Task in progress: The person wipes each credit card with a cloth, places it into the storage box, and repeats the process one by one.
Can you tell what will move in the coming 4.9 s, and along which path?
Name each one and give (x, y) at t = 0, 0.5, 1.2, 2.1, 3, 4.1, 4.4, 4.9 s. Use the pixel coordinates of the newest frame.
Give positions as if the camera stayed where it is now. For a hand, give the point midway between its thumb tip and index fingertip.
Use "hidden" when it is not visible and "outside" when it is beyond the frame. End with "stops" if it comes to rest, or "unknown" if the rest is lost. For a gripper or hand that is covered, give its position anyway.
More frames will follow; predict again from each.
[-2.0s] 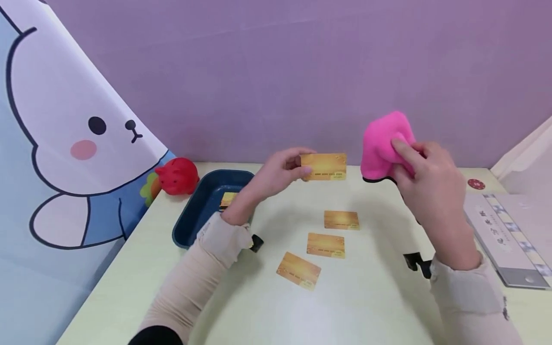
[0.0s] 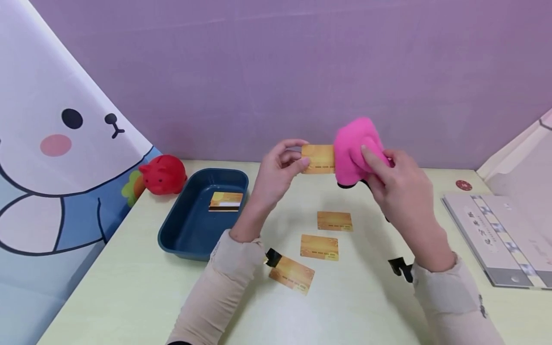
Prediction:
pink cleaning cloth: (359, 152) (381, 140) (376, 139) (356, 157) (389, 141) (349, 157) (350, 158) (376, 150)
left hand: (307, 152) (302, 148) (302, 148) (312, 155) (305, 156) (317, 159) (317, 160) (302, 151)
right hand: (363, 163) (388, 150) (380, 154) (363, 168) (397, 152) (357, 169) (358, 169) (383, 159)

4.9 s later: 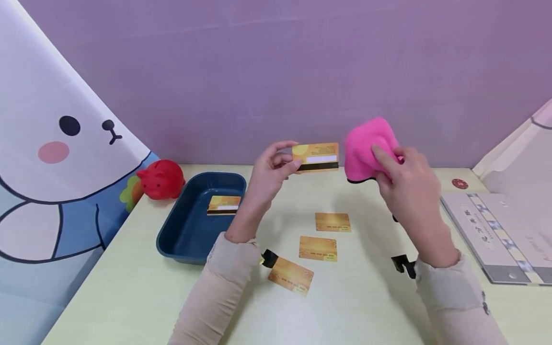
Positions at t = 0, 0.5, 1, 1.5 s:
pink cleaning cloth: (371, 150) (348, 157) (342, 159) (355, 154)
left hand: (298, 152) (301, 155) (309, 159) (304, 155)
right hand: (379, 160) (356, 166) (348, 170) (362, 164)

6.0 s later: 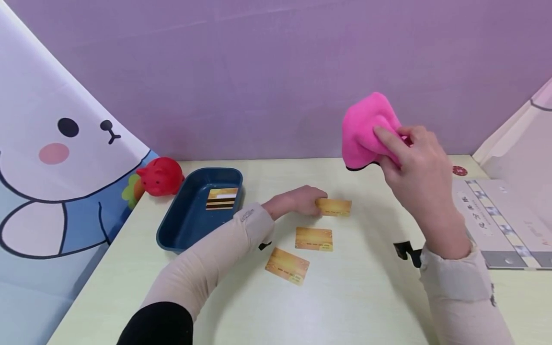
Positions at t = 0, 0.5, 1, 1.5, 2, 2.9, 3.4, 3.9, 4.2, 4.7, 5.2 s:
pink cleaning cloth: (370, 131) (382, 124) (376, 128) (365, 132) (337, 150) (369, 135) (345, 145) (334, 153) (338, 152) (367, 141) (367, 139)
gold credit card: (334, 207) (326, 163) (308, 151) (315, 154) (310, 160) (315, 150) (313, 156) (307, 159) (310, 159) (312, 151) (312, 149)
left hand: (321, 209) (314, 160) (294, 147) (299, 149) (309, 155) (296, 146) (302, 151) (304, 153) (304, 153) (292, 146) (299, 153)
right hand: (380, 140) (390, 135) (383, 140) (371, 145) (342, 162) (377, 143) (353, 156) (339, 166) (345, 163) (375, 150) (376, 148)

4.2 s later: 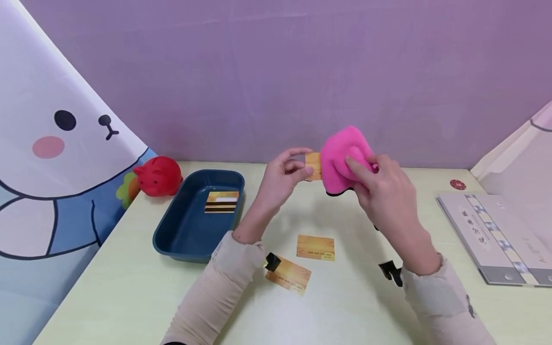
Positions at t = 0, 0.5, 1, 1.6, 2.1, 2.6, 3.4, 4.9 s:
pink cleaning cloth: (346, 160) (376, 151) (376, 149) (377, 146) (366, 146) (346, 159) (377, 149) (354, 159)
left hand: (311, 160) (300, 153) (306, 159) (298, 160) (303, 154) (312, 162) (300, 153) (310, 159)
right hand: (353, 172) (383, 161) (384, 158) (383, 156) (374, 159) (349, 172) (383, 159) (360, 167)

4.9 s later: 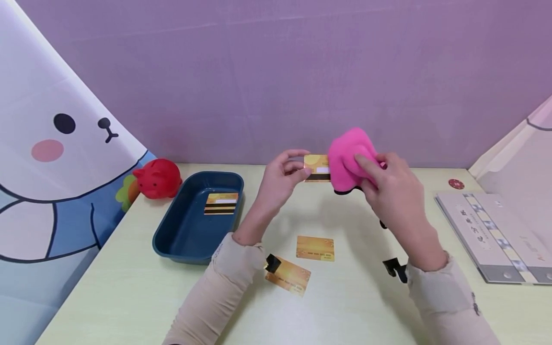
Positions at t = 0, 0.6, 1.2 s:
pink cleaning cloth: (353, 160) (373, 153) (372, 152)
gold credit card: (319, 168) (321, 161) (232, 153)
left hand: (309, 161) (301, 154) (221, 141)
right hand: (359, 169) (379, 162) (380, 160)

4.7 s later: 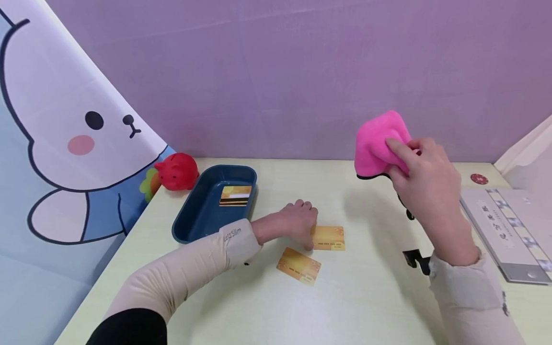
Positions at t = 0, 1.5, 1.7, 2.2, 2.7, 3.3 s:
pink cleaning cloth: (382, 145) (385, 136) (372, 140) (350, 150) (348, 146) (363, 143)
gold credit card: (327, 238) (327, 151) (325, 151) (318, 156) (314, 154) (322, 151)
left hand: (311, 237) (312, 145) (310, 145) (317, 150) (313, 148) (310, 145)
right hand: (391, 153) (394, 146) (380, 150) (354, 163) (355, 161) (375, 154)

